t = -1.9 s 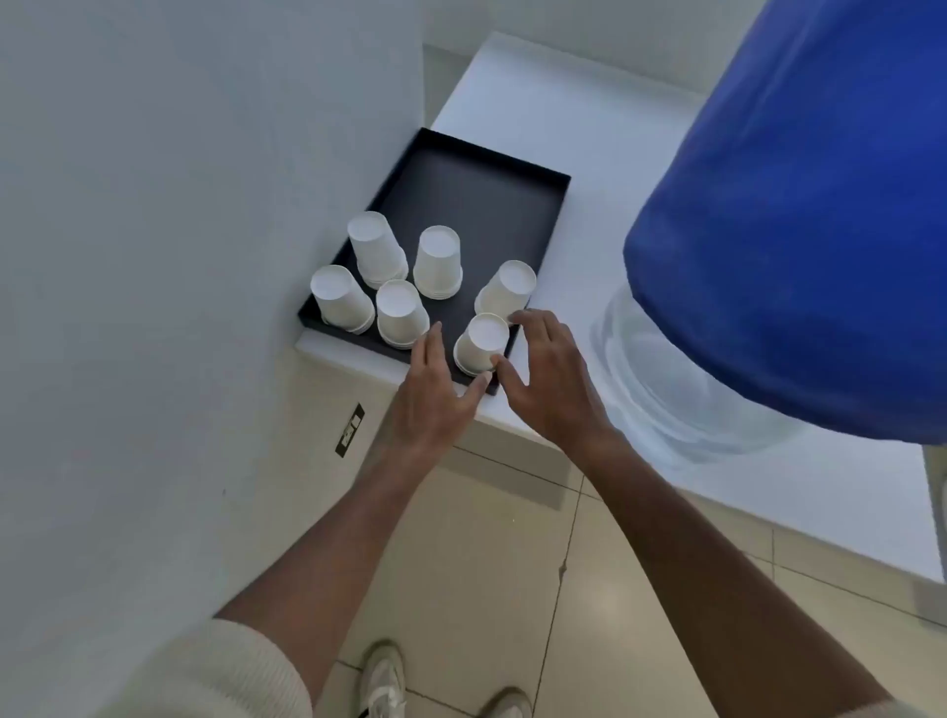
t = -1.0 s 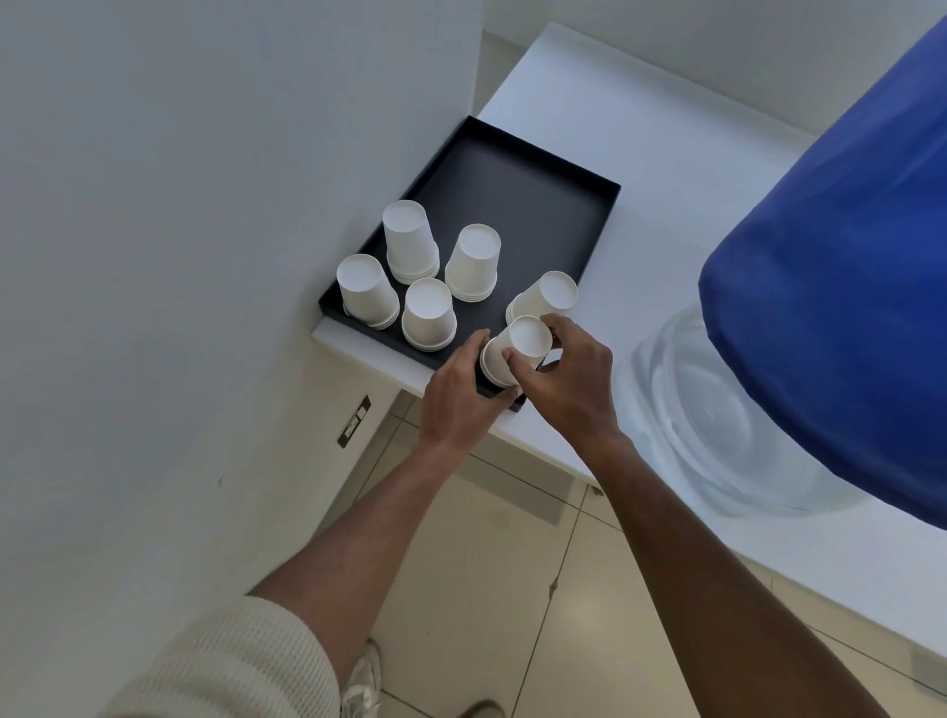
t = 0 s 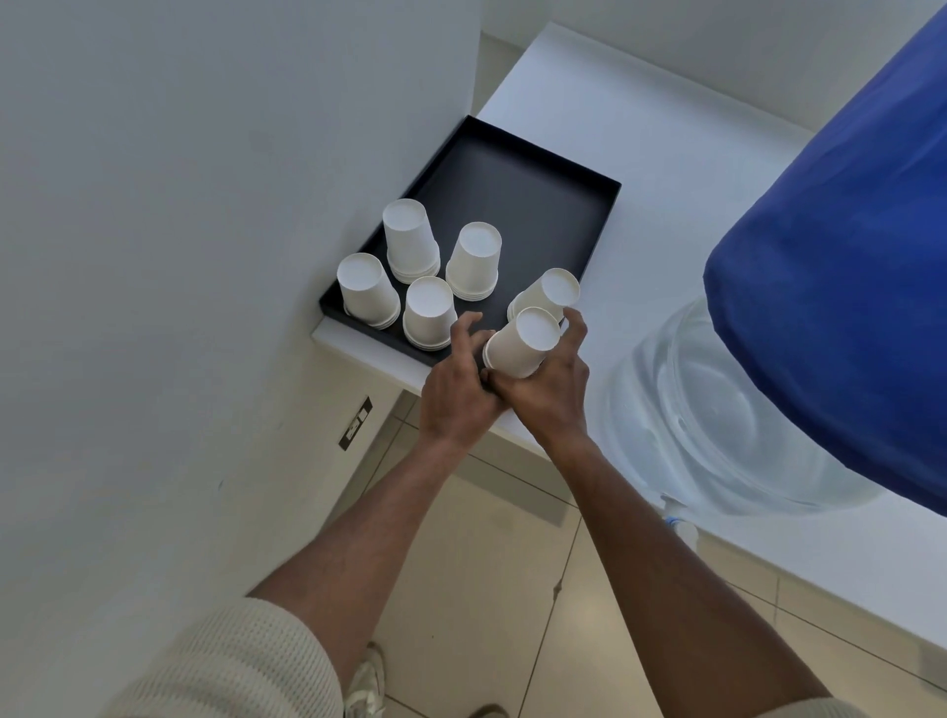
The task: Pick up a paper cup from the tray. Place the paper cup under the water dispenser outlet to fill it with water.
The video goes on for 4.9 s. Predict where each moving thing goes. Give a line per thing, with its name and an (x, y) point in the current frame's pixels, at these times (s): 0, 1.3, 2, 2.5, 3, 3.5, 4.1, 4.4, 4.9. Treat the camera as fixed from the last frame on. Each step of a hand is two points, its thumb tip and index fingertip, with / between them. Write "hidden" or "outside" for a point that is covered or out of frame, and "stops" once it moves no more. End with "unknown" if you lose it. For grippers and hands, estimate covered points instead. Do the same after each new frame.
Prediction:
white paper cup: (525, 340) (520, 339) (538, 326) (568, 386) (615, 456) (661, 505) (682, 571) (681, 614) (652, 602)
left hand: (512, 380)/(476, 318) (499, 372)/(470, 309) (519, 376)/(472, 305) (488, 384)/(508, 410) (587, 445)/(587, 444) (645, 502)/(641, 476) (718, 617)/(674, 513) (692, 656)/(682, 566) (660, 617)/(632, 547)
right hand: (486, 368)/(557, 309) (483, 365)/(544, 322) (502, 357)/(564, 314) (517, 414)/(592, 361) (574, 494)/(669, 436) (621, 526)/(682, 476) (632, 586)/(712, 535) (628, 622)/(709, 582) (609, 597)/(659, 585)

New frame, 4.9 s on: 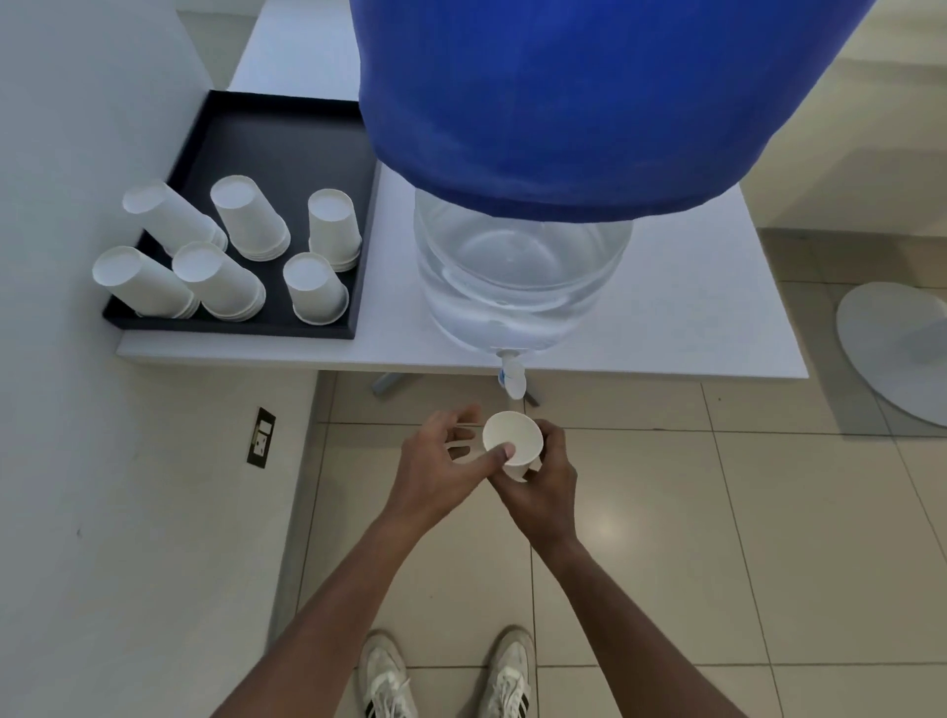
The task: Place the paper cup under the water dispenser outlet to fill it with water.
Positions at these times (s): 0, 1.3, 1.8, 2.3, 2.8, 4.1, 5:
white paper cup: (513, 443) (524, 396) (515, 396) (515, 395) (514, 395) (516, 397) (521, 399)
white dispenser tap lever: (513, 379) hidden (517, 360) stops
left hand: (510, 447)/(480, 405) (508, 394)/(520, 379) (506, 358)/(513, 352) (506, 359)/(511, 350) (509, 359)/(512, 351) (512, 358)/(511, 358) (519, 359)/(518, 371)
right hand: (486, 459)/(526, 429) (482, 405)/(518, 377) (479, 405)/(520, 380) (481, 404)/(520, 376) (480, 404)/(517, 374) (486, 405)/(522, 381) (486, 395)/(521, 377)

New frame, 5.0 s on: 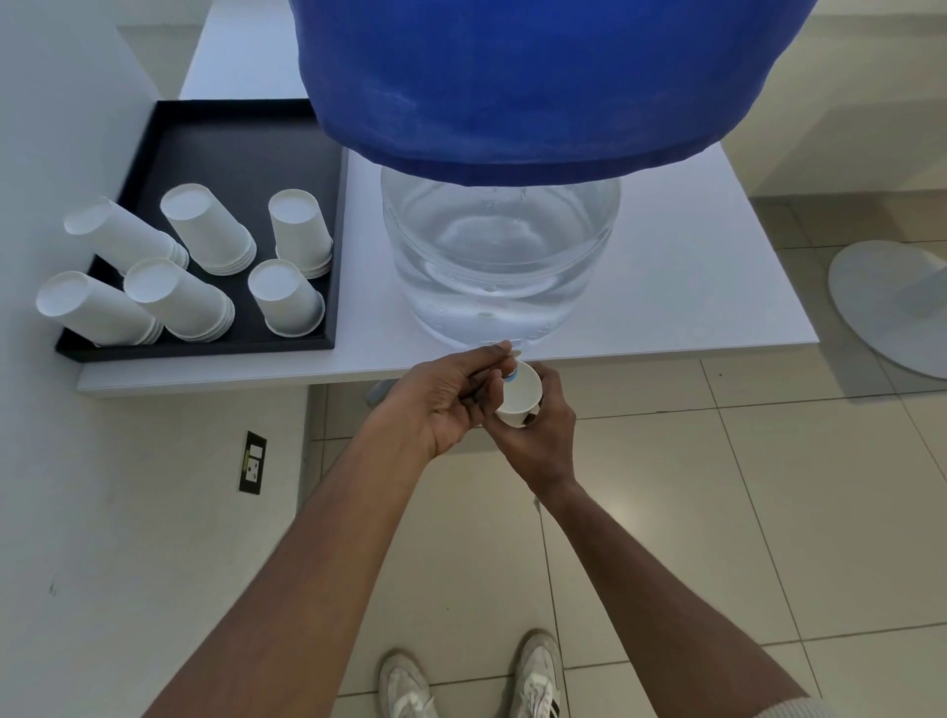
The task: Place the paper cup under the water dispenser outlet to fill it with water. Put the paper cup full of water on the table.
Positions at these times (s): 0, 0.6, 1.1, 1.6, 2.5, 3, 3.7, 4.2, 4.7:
white paper cup: (519, 394) (525, 392) (526, 390) (524, 392) (524, 397) (578, 412) (720, 350) (717, 295) (696, 280)
white dispenser tap lever: (511, 354) (509, 370) stops
left hand: (513, 350)/(513, 363) (509, 387)/(507, 392) (506, 381)/(505, 388) (506, 380)/(504, 388) (453, 365)/(464, 393) (531, 419)/(541, 428) (679, 341)/(684, 356) (682, 281)/(681, 302) (660, 264)/(669, 276)
right hand: (481, 394)/(517, 371) (488, 403)/(516, 373) (486, 402)/(523, 370) (486, 406)/(524, 373) (493, 412)/(529, 377) (545, 423)/(588, 386) (686, 379)/(734, 317) (696, 318)/(728, 268) (672, 295)/(706, 260)

